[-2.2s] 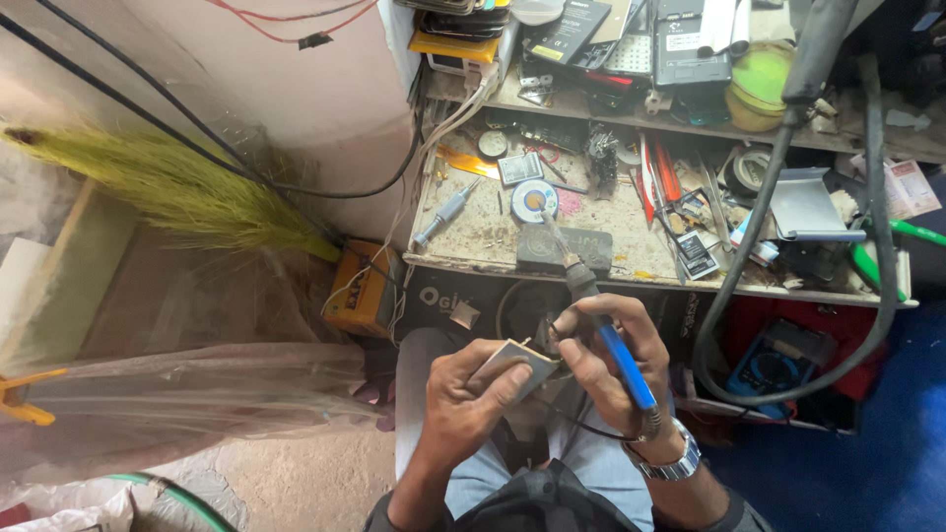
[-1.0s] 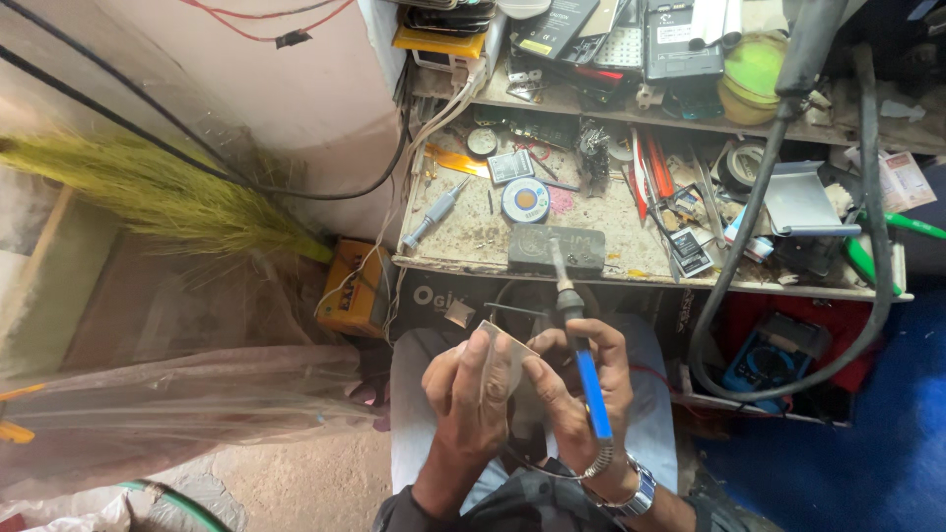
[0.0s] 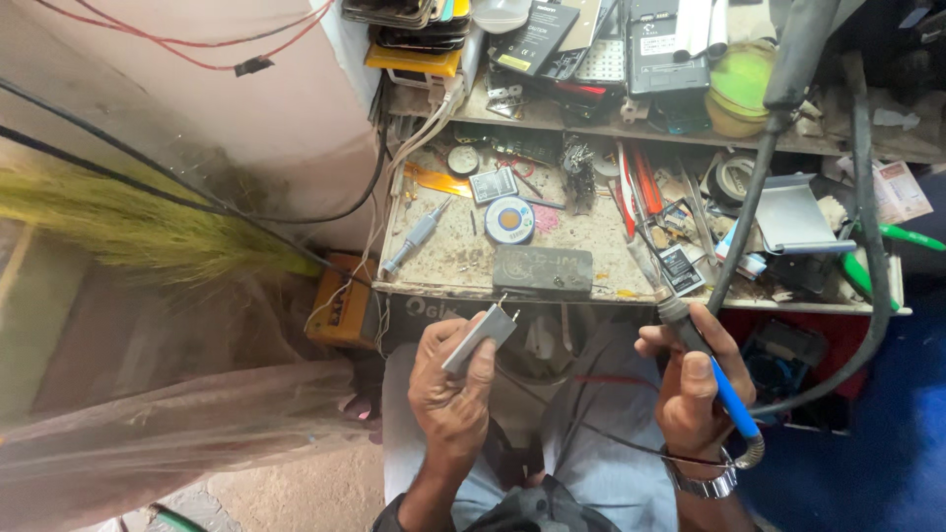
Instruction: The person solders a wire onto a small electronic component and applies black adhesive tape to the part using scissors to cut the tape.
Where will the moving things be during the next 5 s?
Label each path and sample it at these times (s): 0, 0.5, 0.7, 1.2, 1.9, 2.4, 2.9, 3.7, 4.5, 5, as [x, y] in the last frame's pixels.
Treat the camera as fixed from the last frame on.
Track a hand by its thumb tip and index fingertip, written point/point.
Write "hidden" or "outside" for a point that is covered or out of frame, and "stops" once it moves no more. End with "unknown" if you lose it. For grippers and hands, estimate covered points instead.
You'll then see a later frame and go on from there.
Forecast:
blue-handled soldering iron: [701, 347] [700, 357] [682, 350] [682, 334] [670, 367] [659, 365] [660, 364] [675, 366] [600, 319] [601, 320]
flat silver phone battery: [479, 340] [492, 326] [414, 345] [490, 324] [525, 321] [524, 320] [520, 322] [520, 321] [505, 346] [517, 357]
left hand: [489, 346]/[479, 317] [506, 329]/[500, 311] [422, 348]/[414, 330] [497, 326]/[491, 311] [538, 325]/[527, 307] [536, 325]/[527, 308] [532, 325]/[524, 308] [532, 325]/[525, 310] [513, 346]/[508, 328] [526, 358]/[521, 336]
right hand: [699, 359]/[697, 305] [693, 351]/[684, 324] [677, 348]/[667, 317] [697, 329]/[663, 311] [658, 361]/[653, 334] [642, 361]/[637, 335] [645, 359]/[640, 333] [664, 363]/[655, 339] [563, 325]/[577, 300] [557, 334]/[578, 303]

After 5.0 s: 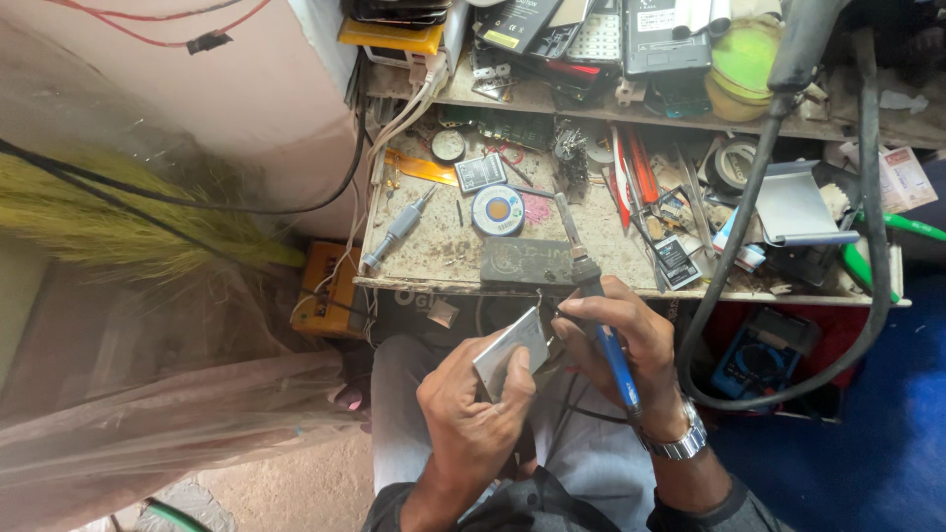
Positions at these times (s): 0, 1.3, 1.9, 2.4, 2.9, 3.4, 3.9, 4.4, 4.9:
blue-handled soldering iron: [599, 313] [576, 328] [571, 330] [570, 331] [578, 334] [587, 329] [640, 318] [582, 317] [595, 311]
flat silver phone battery: [511, 353] [490, 363] [496, 369] [493, 370] [496, 369] [499, 362] [501, 346] [502, 362] [461, 353]
left hand: [521, 354]/[516, 331] [499, 363]/[481, 325] [500, 372]/[502, 333] [506, 383]/[514, 341] [515, 388]/[520, 345] [506, 369]/[503, 333] [512, 341]/[477, 308] [514, 364]/[480, 326] [473, 348]/[447, 330]
right hand: [552, 327]/[575, 296] [552, 338]/[561, 317] [545, 346]/[556, 321] [545, 343]/[557, 324] [551, 338]/[564, 320] [551, 346]/[578, 319] [597, 326]/[626, 305] [548, 321]/[571, 309] [553, 324]/[583, 302]

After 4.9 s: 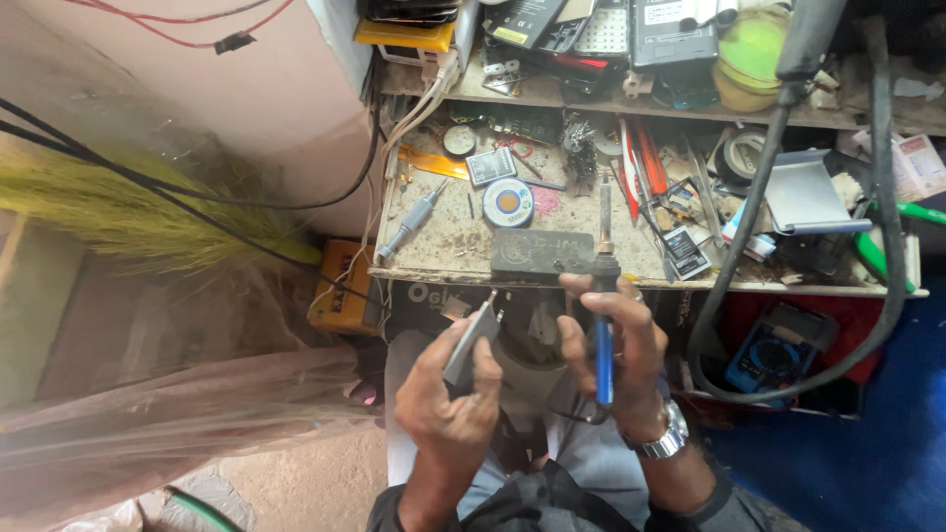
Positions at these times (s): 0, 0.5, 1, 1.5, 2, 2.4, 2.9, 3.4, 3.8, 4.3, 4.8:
blue-handled soldering iron: [605, 303] [591, 240] [591, 238] [584, 242] [585, 244] [583, 245] [614, 273] [601, 271] [595, 240] [599, 238] [575, 324]
flat silver phone battery: [471, 344] [431, 325] [476, 306] stops
left hand: [484, 339]/[458, 321] [444, 322]/[427, 309] [488, 308]/[472, 288] [491, 310]/[475, 290] [493, 311]/[479, 296] [497, 314]/[484, 301] [497, 314]/[482, 297] [490, 313]/[477, 292] stops
right hand: [563, 317]/[592, 294] [555, 277]/[578, 233] [558, 271]/[578, 230] [560, 280]/[567, 233] [569, 281]/[568, 236] [566, 283]/[566, 233] [571, 305]/[602, 269] [551, 287]/[574, 266] [559, 278]/[569, 240] [561, 282]/[573, 241] [526, 334]/[547, 330]

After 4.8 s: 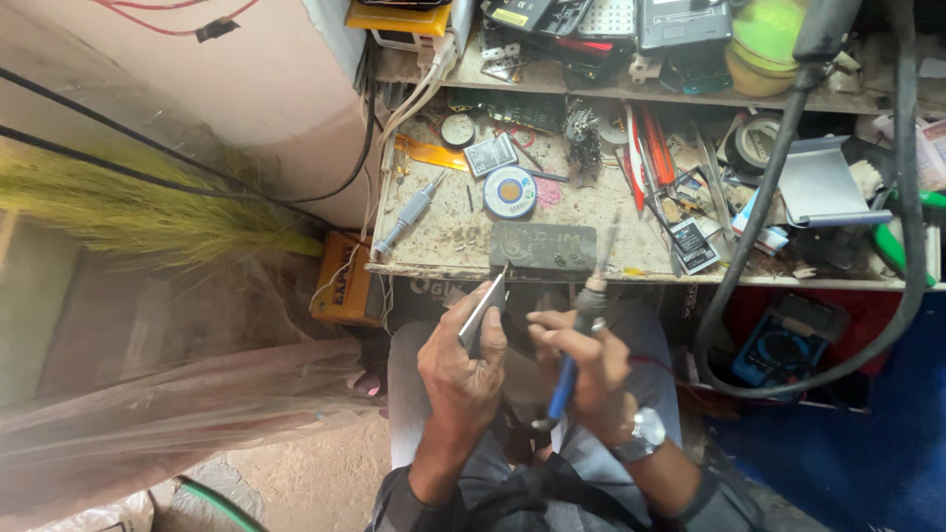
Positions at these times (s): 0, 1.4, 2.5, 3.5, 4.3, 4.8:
blue-handled soldering iron: [582, 325] [562, 296] [564, 267] stops
flat silver phone battery: [482, 312] [476, 306] [479, 300] [478, 294] stops
right hand: [532, 335]/[554, 332] [510, 296]/[541, 288] [522, 273]/[543, 261] stops

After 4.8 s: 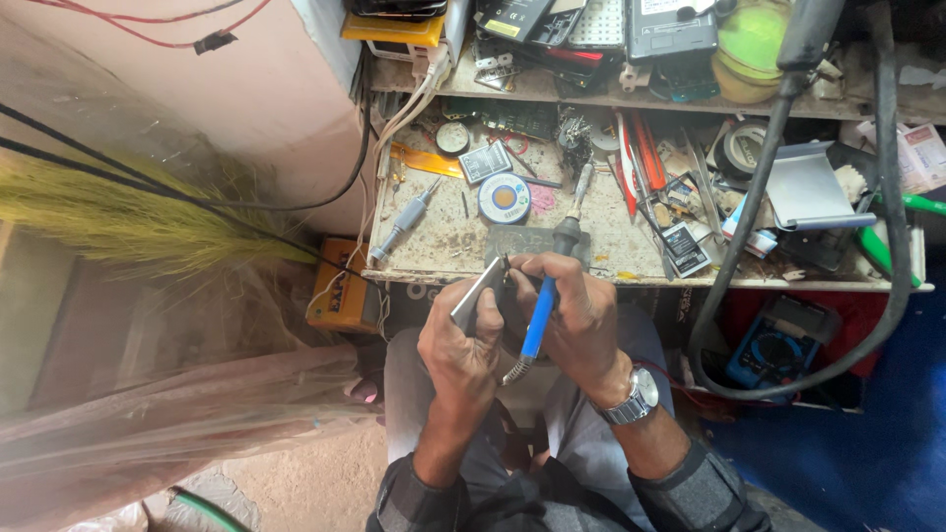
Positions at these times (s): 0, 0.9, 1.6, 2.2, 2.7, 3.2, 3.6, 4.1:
blue-handled soldering iron: [556, 266] [559, 268] [566, 275] [576, 310] [547, 298] [566, 299] [563, 271] [553, 265]
right hand: [513, 276]/[539, 262] [520, 278]/[539, 265] [524, 285]/[545, 273] [542, 320]/[548, 311] [520, 309]/[517, 299] [514, 318]/[540, 296] [526, 278]/[546, 260] [512, 273]/[533, 251]

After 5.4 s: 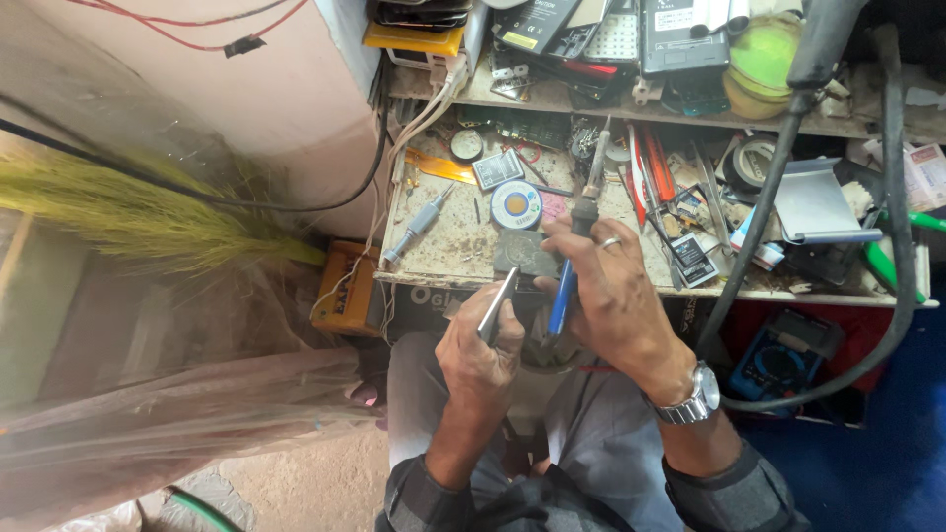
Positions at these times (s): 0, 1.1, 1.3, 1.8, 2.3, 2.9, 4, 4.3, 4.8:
blue-handled soldering iron: [576, 247] [621, 276] [660, 328] [626, 342] [621, 341] [624, 342] [647, 286] [650, 280] [641, 277]
right hand: [539, 279]/[551, 237] [573, 294]/[592, 260] [651, 328]/[640, 287] [610, 342]/[611, 319] [604, 340]/[604, 318] [606, 341]/[607, 321] [624, 269]/[632, 255] [629, 265]/[637, 248] [617, 265]/[626, 246]

